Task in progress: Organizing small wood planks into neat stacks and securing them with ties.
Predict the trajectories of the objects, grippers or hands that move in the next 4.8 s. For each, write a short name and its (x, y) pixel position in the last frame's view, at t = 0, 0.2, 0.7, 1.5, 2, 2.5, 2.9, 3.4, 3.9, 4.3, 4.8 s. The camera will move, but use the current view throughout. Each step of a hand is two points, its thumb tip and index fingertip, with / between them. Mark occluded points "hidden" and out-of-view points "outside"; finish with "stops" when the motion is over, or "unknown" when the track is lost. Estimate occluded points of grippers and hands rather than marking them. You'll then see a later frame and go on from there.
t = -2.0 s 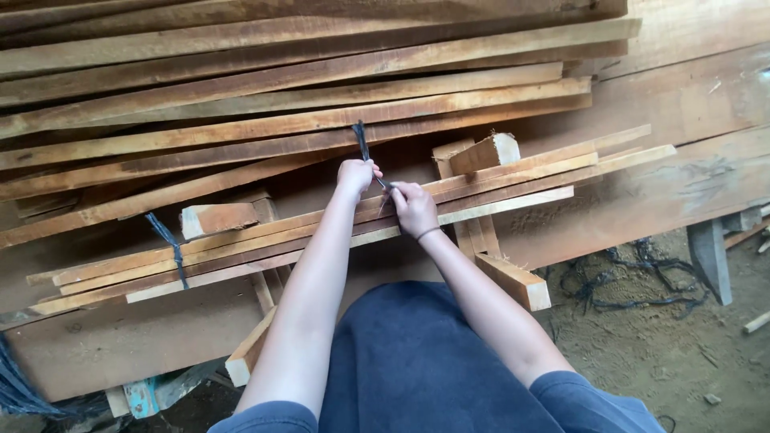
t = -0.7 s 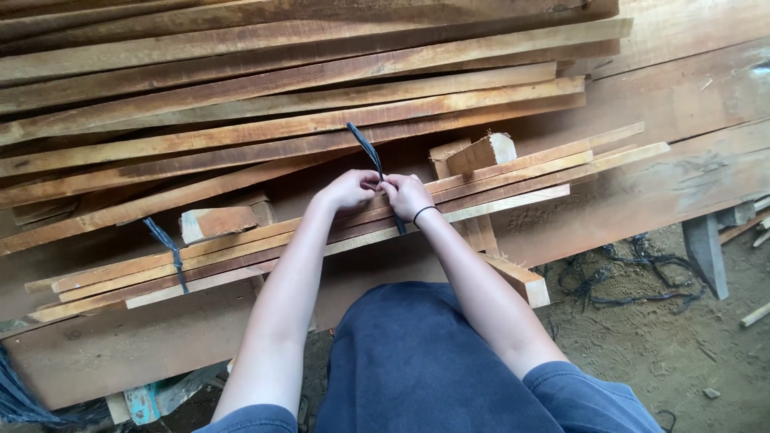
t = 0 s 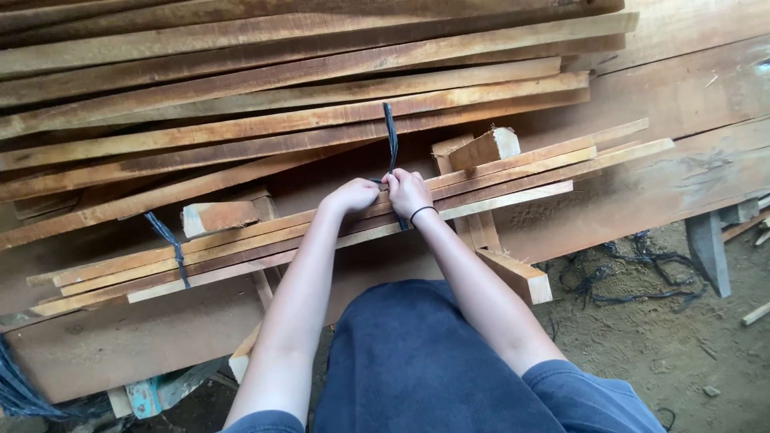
black plastic tie strip: (390, 174) (391, 173) (392, 176) (390, 178) (387, 188) (387, 191) (378, 181) (387, 183) (389, 185) (392, 202) (392, 202)
left hand: (377, 192)/(383, 197) (378, 182)/(383, 192) (385, 176)/(389, 180) (388, 185)/(387, 182) (383, 187)/(383, 183) (387, 178)/(383, 185) (381, 178)/(381, 185) (383, 167)/(381, 173) (382, 164)/(381, 169) (326, 172)/(327, 181) (324, 190)/(315, 204)
right hand: (388, 175)/(385, 185) (387, 176)/(388, 187) (389, 177)/(387, 185) (393, 188)/(386, 176) (391, 186)/(388, 185) (387, 196)/(389, 196) (388, 192)/(380, 182) (388, 199)/(385, 199) (391, 203)/(387, 203) (400, 166)/(399, 168) (385, 168)/(410, 188)

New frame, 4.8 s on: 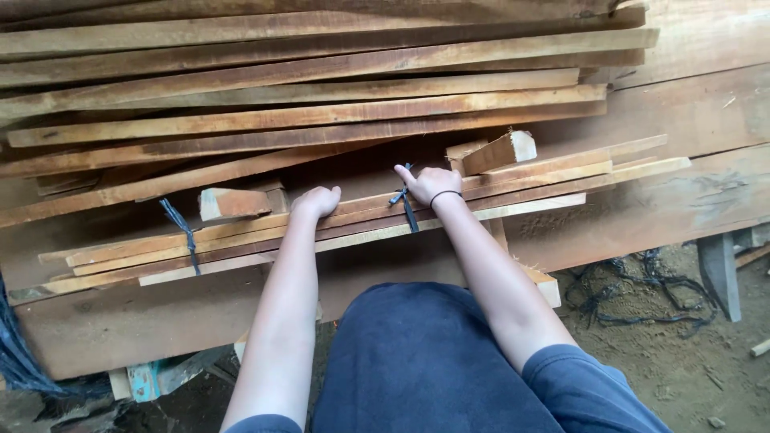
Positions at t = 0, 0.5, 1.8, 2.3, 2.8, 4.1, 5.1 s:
bundle of thin wood planks: (367, 216) (360, 230) (367, 249) (378, 247) (365, 252) (371, 221) (373, 222)
black plastic tie strip: (407, 203) (409, 226) (413, 247) (415, 246) (409, 246) hidden (417, 220)
left hand: (336, 186)/(326, 200) (339, 210)/(333, 217) (342, 227)/(340, 241) (344, 226)/(343, 238) (335, 229)/(340, 237) (350, 220)/(343, 252) (335, 192)/(323, 211)
right hand: (399, 166)/(422, 188) (406, 195)/(426, 201) (419, 214)/(430, 222) (422, 212)/(433, 222) (416, 209)/(430, 218) (386, 240)/(388, 190) (397, 176)/(422, 191)

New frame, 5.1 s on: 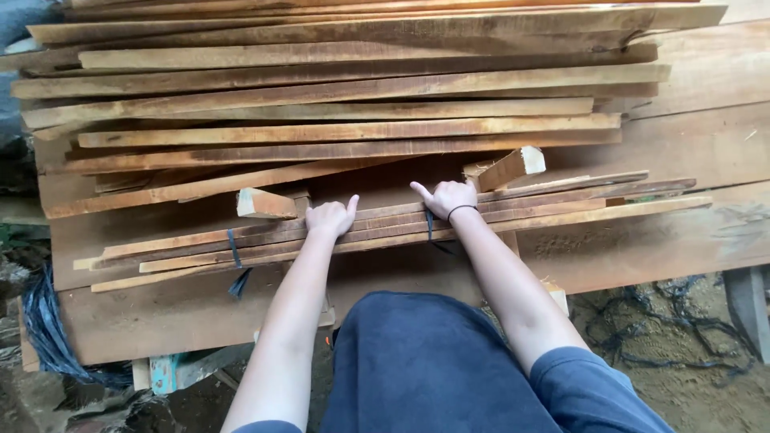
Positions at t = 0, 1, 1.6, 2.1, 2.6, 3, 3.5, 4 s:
bundle of thin wood planks: (387, 226) (388, 248) (379, 256) (381, 261) (387, 243) (390, 221) (383, 223) (384, 223)
black plastic tie strip: (430, 226) (432, 257) (433, 263) (437, 260) (446, 215) (453, 188) (450, 189) (437, 210)
left hand: (354, 197)/(341, 216) (351, 235)/(349, 240) (344, 258)/(353, 266) (357, 249)/(372, 275) (363, 246)/(372, 255) (367, 238)/(375, 238) (367, 230)/(372, 241) (316, 256)/(352, 243)
right hand: (413, 183)/(437, 201) (428, 225)/(433, 229) (410, 229)/(416, 231) (374, 247)/(415, 241) (397, 269)/(407, 219) (403, 254)/(407, 196) (412, 245)/(408, 194) (408, 163)/(421, 179)

